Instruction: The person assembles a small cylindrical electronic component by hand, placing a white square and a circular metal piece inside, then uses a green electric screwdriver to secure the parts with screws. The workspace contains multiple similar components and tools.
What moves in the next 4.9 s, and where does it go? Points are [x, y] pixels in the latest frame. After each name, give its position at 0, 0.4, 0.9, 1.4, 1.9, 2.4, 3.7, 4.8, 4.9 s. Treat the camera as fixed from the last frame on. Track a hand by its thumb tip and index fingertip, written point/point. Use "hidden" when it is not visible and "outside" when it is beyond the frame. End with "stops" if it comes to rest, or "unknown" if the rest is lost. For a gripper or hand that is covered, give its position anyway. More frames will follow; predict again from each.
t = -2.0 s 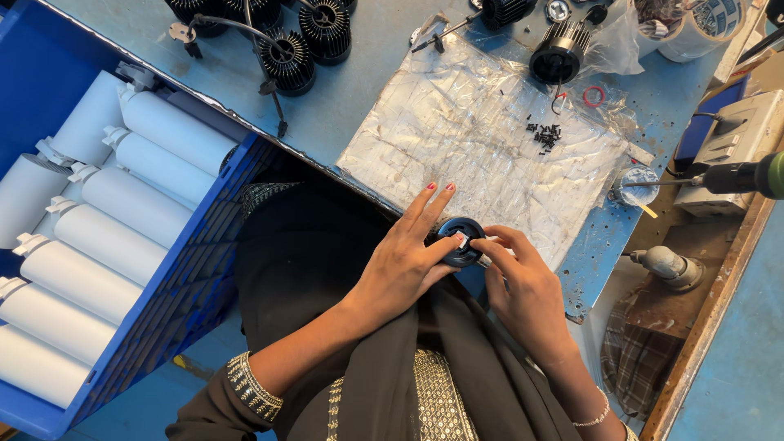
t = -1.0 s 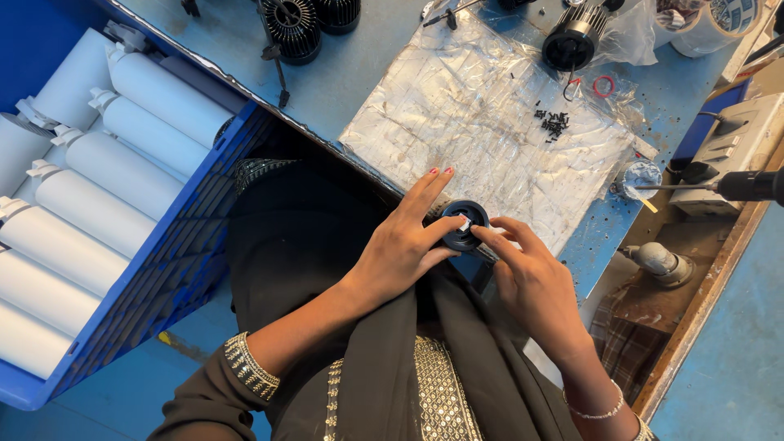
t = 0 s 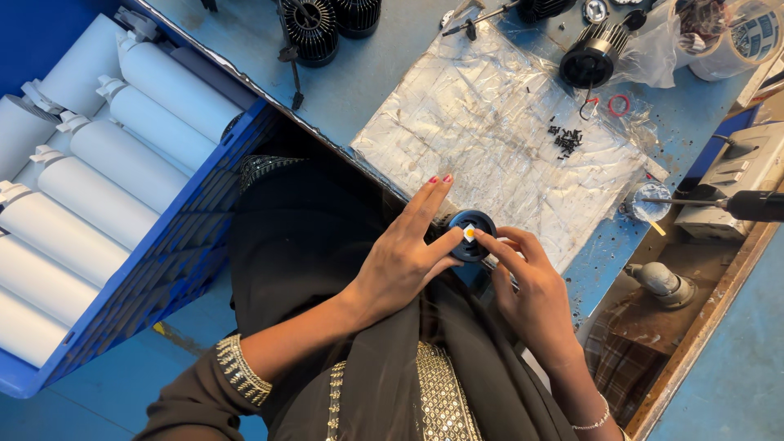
left hand: [455, 265]/[459, 234] [442, 259]/[449, 227] [444, 260]/[449, 228] [439, 262]/[448, 224] [441, 258]/[451, 213] [438, 263]/[451, 225] [445, 261]/[460, 228] [462, 282]/[464, 188] [460, 280]/[464, 183]
right hand: [499, 265]/[478, 233] [466, 277]/[473, 242] [464, 276]/[471, 240] [465, 274]/[470, 242] [465, 270]/[471, 235] [466, 269]/[472, 236] [468, 270]/[470, 237] [463, 271]/[470, 211] [483, 257]/[484, 202]

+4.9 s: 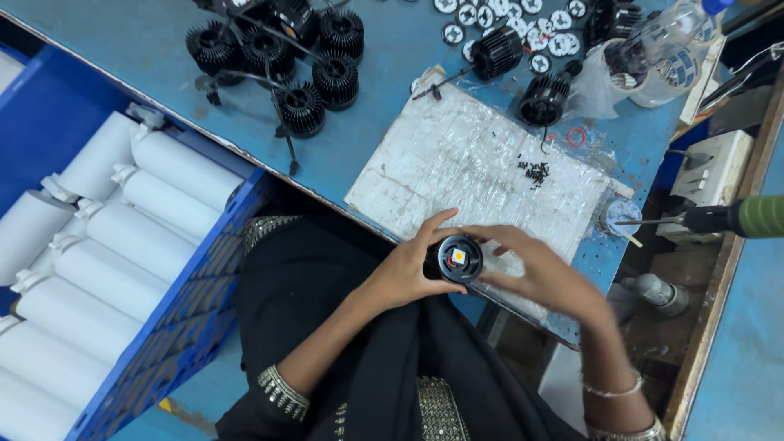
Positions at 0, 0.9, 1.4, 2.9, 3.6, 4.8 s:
round white and metal LED holder: hidden hidden [483, 194] [505, 251] [514, 254] [457, 257]
left hand: [462, 297]/[454, 210] [456, 291]/[462, 234] [463, 290]/[465, 231] [462, 288]/[464, 231] [462, 288]/[466, 231] [461, 287]/[458, 237]
right hand: [480, 273]/[473, 224] [467, 49]/[461, 24] [477, 203]/[505, 192] [514, 272]/[504, 234] [509, 281]/[528, 240] [460, 276]/[467, 246]

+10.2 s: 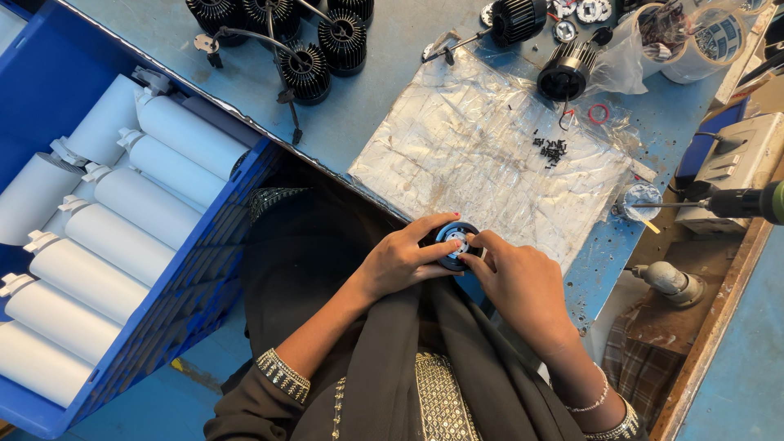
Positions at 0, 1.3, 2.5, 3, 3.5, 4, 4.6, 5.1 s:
left hand: [458, 274]/[461, 243] [451, 268]/[454, 238] [446, 271]/[456, 237] [446, 266]/[453, 241] [452, 269]/[467, 238] [443, 271]/[454, 243] [446, 268]/[450, 241] [444, 264]/[451, 243]
right hand: [464, 260]/[472, 243] [457, 276]/[472, 237] stops

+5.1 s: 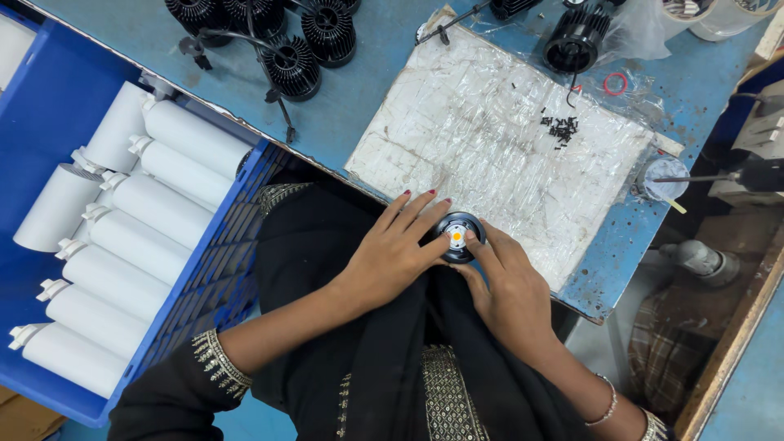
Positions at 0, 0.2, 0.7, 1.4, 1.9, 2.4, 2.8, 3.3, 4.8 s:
left hand: [441, 259]/[447, 236] [442, 261]/[452, 232] [444, 265]/[463, 236] [439, 263]/[454, 240] [443, 265]/[444, 249] [447, 268]/[448, 249] [446, 267]/[453, 244] [446, 267]/[453, 242] [438, 263]/[449, 232]
right hand: [458, 268]/[469, 232] [458, 267]/[469, 231] [458, 275]/[479, 227] [442, 272]/[464, 216] [453, 274]/[457, 221] [460, 272]/[457, 219] [461, 272]/[461, 233] [460, 269]/[463, 233] [456, 271]/[466, 227]

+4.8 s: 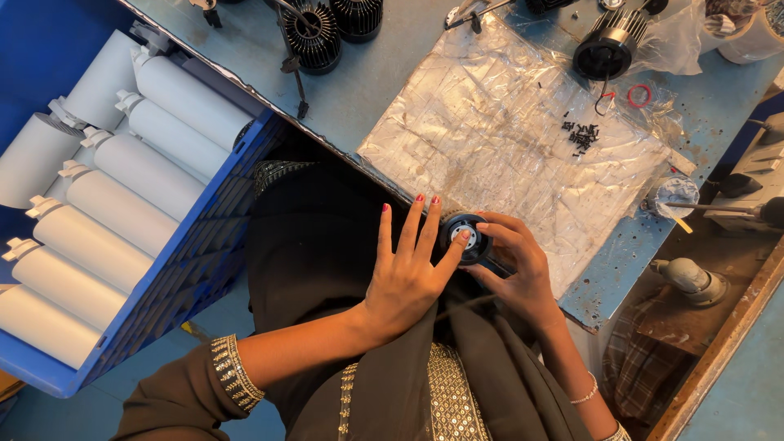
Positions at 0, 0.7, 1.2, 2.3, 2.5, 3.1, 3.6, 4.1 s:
right hand: [464, 267]/[480, 225] [470, 269]/[466, 207] [472, 267]/[472, 224] [450, 268]/[488, 222] [450, 262]/[480, 214] [446, 268]/[474, 213] stops

